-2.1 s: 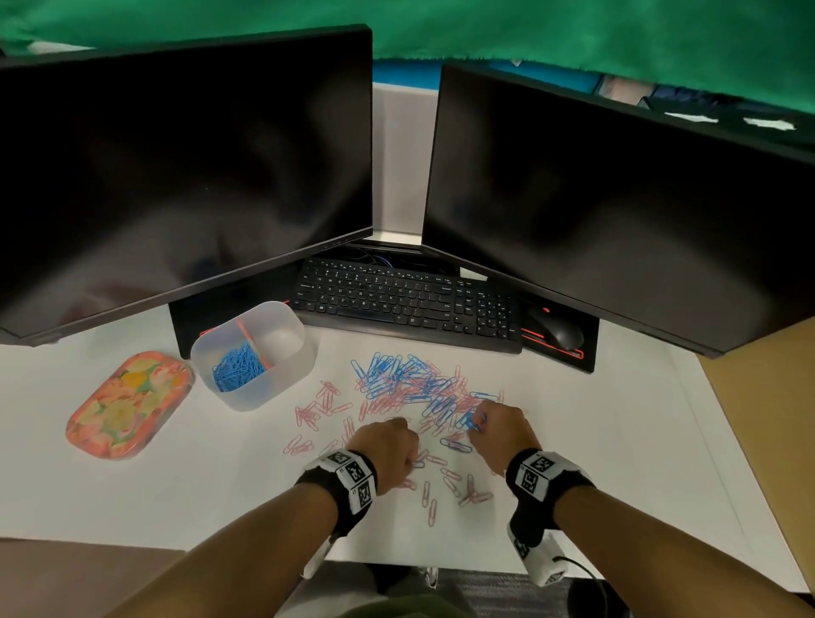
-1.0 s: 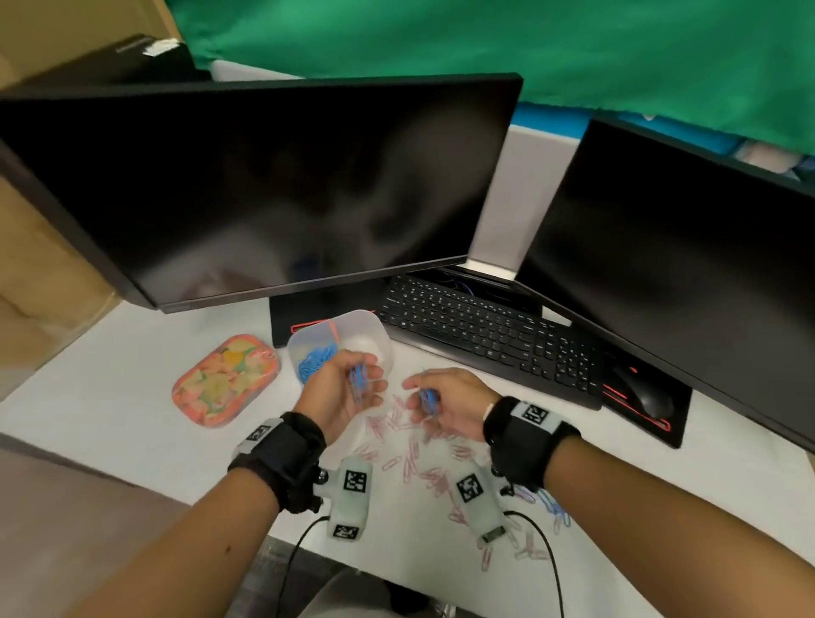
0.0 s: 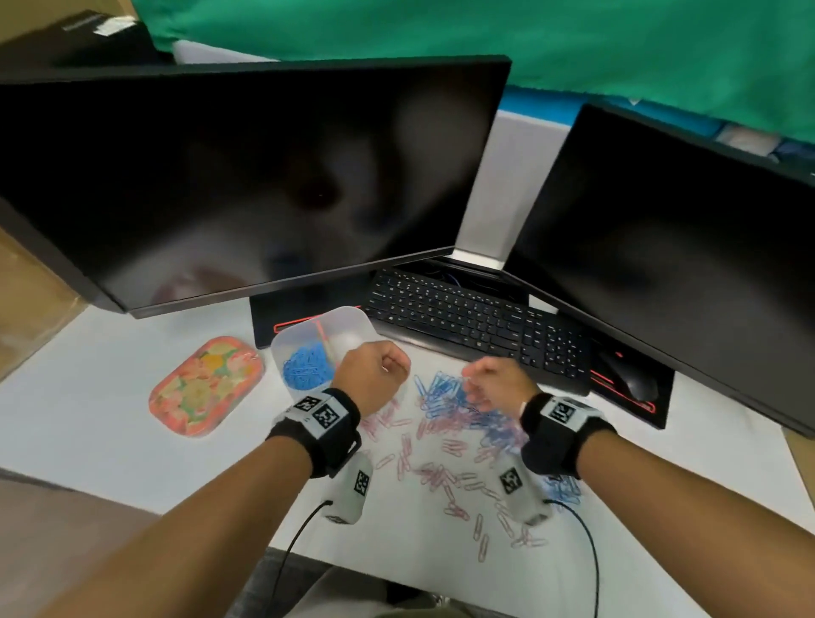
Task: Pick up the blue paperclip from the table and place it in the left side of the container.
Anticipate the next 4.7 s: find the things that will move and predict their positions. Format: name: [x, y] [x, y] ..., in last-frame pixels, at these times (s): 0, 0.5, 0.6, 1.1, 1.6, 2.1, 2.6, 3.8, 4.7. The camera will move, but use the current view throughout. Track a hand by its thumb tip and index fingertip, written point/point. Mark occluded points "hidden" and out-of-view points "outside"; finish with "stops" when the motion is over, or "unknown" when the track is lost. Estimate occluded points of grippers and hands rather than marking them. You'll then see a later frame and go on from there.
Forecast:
left hand: [396, 368]/[407, 371] [427, 446]/[453, 412] [428, 461]/[461, 431] [429, 429]/[436, 427] [434, 438]/[436, 434] [430, 439]/[433, 437] [438, 437]/[440, 437] [425, 424]/[435, 419] [413, 402]/[436, 400]
right hand: [473, 375]/[460, 378] [548, 443]/[535, 446] [526, 439]/[513, 438] [461, 429]/[473, 432] [471, 437]/[469, 446] [479, 419]/[473, 409] [488, 419]/[480, 410] [461, 444]/[449, 440] [470, 400]/[469, 407]

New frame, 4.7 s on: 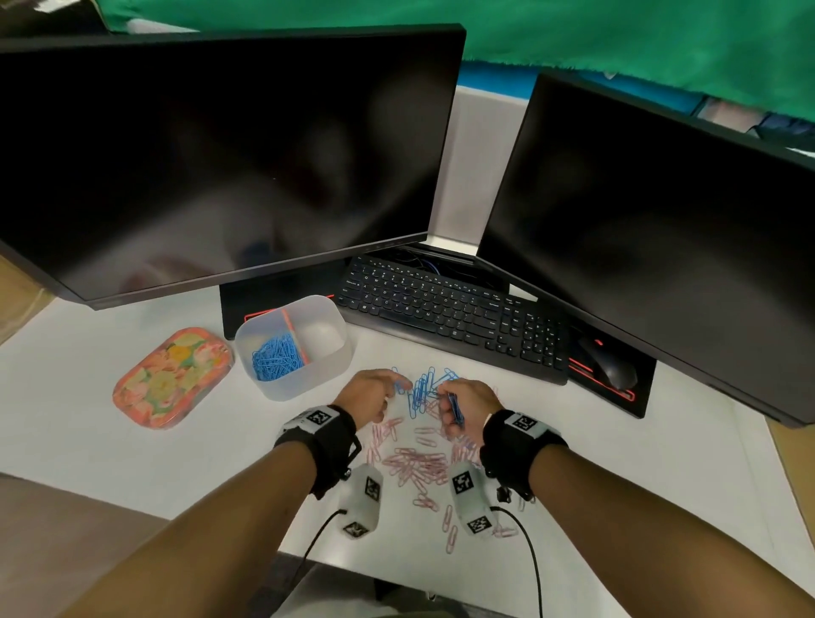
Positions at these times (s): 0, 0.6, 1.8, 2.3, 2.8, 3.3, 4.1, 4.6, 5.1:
bunch of blue paperclips: [455, 408] hidden [374, 363] hidden hidden hidden hidden hidden hidden
bunch of blue paperclips: hidden hidden hidden hidden hidden hidden hidden [442, 380] [414, 377]
left hand: [385, 393]/[408, 390] [400, 375]/[385, 368] [310, 328]/[317, 343] [259, 309]/[259, 314] [363, 352]/[374, 357] [407, 393]/[398, 390] [374, 366]/[387, 365] [396, 384]/[394, 374] [380, 359]/[394, 352]
right hand: [444, 391]/[442, 397] [478, 373]/[470, 368] [365, 348]/[358, 354] [280, 324]/[278, 329] [448, 354]/[431, 357] [474, 384]/[459, 382] [427, 378]/[432, 380] [446, 368]/[436, 364] [410, 387]/[427, 392]

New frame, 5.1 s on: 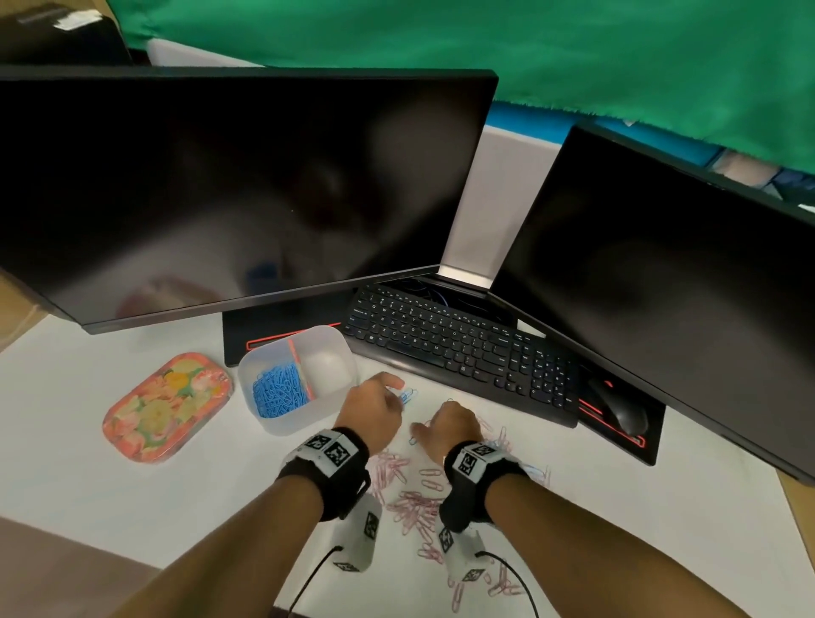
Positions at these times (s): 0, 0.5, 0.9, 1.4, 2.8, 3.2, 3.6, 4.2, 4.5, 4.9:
bunch of blue paperclips: [405, 396] [287, 367] hidden hidden hidden hidden hidden hidden hidden hidden
bunch of blue paperclips: [423, 416] [393, 412] [368, 408] hidden hidden hidden hidden hidden hidden hidden
left hand: [389, 397]/[403, 389] [285, 376]/[297, 366] [270, 351]/[274, 352] [306, 474]/[304, 484] [415, 481]/[434, 468] [405, 439]/[403, 428] [390, 437]/[402, 416] [409, 431]/[417, 446] [411, 474]/[419, 465] [402, 460]/[409, 465]
right hand: [417, 426]/[434, 430] [427, 426]/[424, 416] [375, 388]/[369, 404] [284, 362]/[281, 372] [487, 488]/[479, 461] [460, 463]/[473, 471] [485, 455]/[469, 451] [460, 476]/[435, 465] [456, 480]/[433, 467] [452, 472]/[433, 457]

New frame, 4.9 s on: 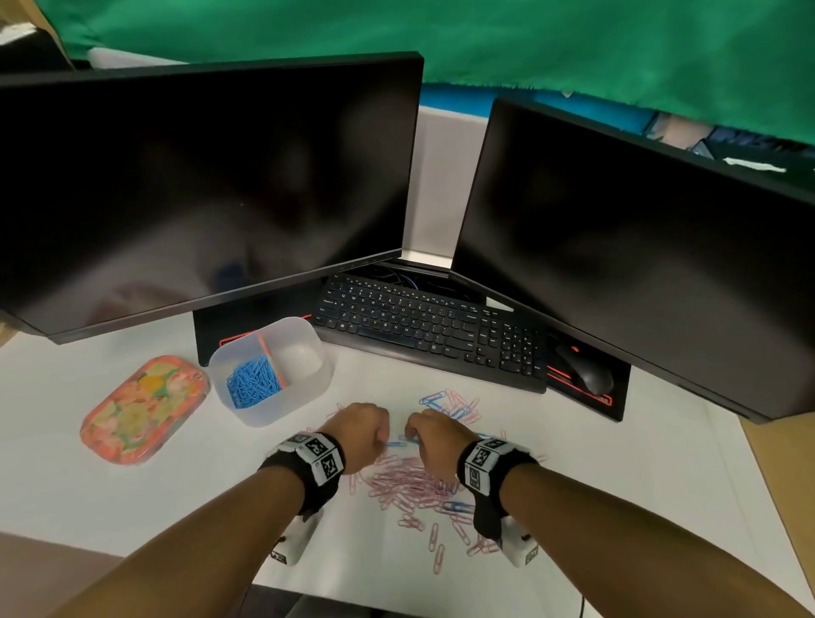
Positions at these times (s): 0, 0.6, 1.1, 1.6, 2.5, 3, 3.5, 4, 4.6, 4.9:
bunch of blue paperclips: hidden [397, 423] hidden hidden hidden hidden hidden [277, 385] hidden hidden
left hand: [378, 438]/[385, 442] [401, 413]/[404, 415] [479, 440]/[482, 448] [445, 416]/[457, 422] [468, 450]/[468, 449] [446, 442]/[453, 450] [433, 432]/[443, 432] [285, 370]/[294, 362] [243, 338]/[252, 336] [369, 382]/[382, 385]
right hand: [427, 445]/[409, 433] [496, 408]/[490, 428] [479, 459]/[473, 478] [511, 470]/[512, 478] [503, 475]/[492, 464] [496, 468]/[489, 451] [496, 445]/[494, 452] [327, 376]/[320, 380] [297, 349]/[286, 349] [451, 385]/[438, 393]

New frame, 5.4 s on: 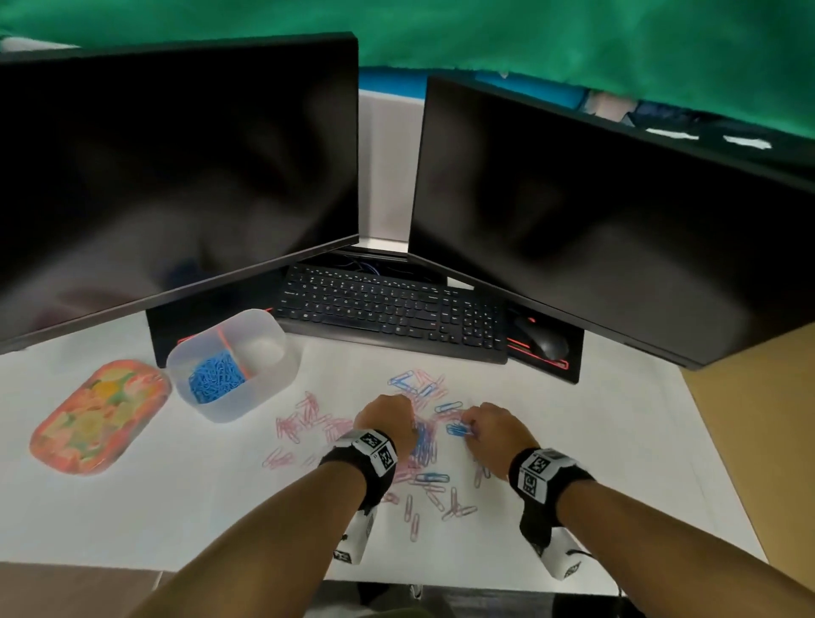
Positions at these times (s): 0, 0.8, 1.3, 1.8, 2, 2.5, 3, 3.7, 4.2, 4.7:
bunch of blue paperclips: hidden hidden hidden hidden hidden [383, 389] hidden hidden [256, 375] hidden
bunch of blue paperclips: [458, 429] hidden hidden hidden hidden hidden [453, 419] [456, 417] [331, 367] hidden
left hand: [409, 422]/[405, 420] [387, 419]/[389, 421] [377, 417]/[386, 406] [392, 410]/[387, 406] [384, 409]/[382, 407] [369, 396]/[383, 385] [369, 397]/[382, 396] [374, 398]/[380, 400] [264, 347]/[269, 347] [191, 330]/[202, 325]
right hand: [468, 427]/[463, 421] [456, 424]/[454, 421] [463, 407]/[448, 406] [460, 424]/[454, 418] [458, 425]/[446, 418] [459, 431]/[441, 423] [454, 409]/[448, 408] [446, 395]/[441, 402] [309, 355]/[308, 361] [236, 346]/[225, 346]

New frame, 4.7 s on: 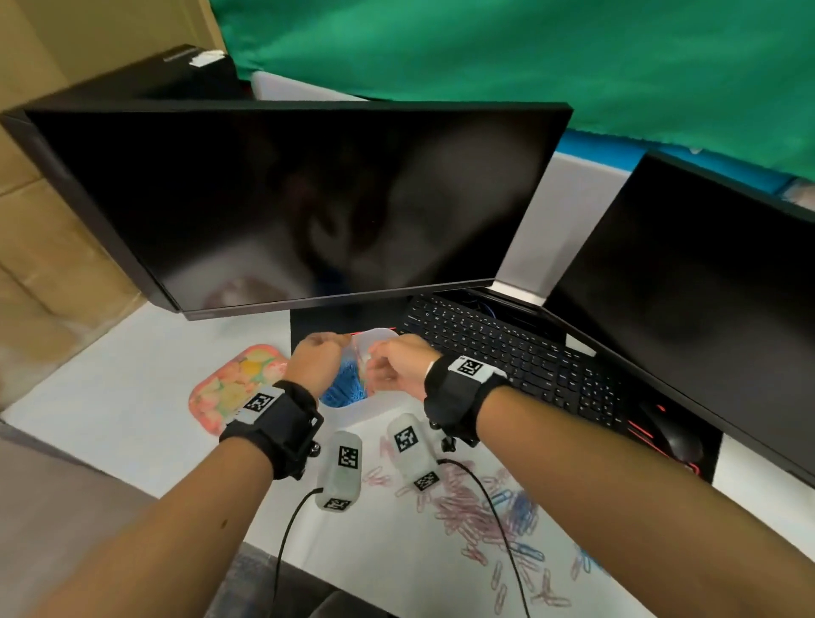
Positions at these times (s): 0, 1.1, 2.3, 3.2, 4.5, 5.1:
bunch of blue paperclips: hidden hidden hidden hidden [493, 457] [446, 434]
bunch of blue paperclips: hidden [588, 552] hidden [592, 534] hidden [513, 479]
left hand: [339, 338]/[348, 336] [489, 490]/[491, 480] [502, 486]/[503, 470] [502, 477]/[529, 474] [483, 460]/[498, 462] [444, 433]/[461, 423]
right hand: [373, 363]/[367, 361] [588, 552]/[586, 538] [583, 543]/[596, 546] [585, 518]/[582, 520] [531, 514]/[513, 503] [509, 463]/[501, 475]

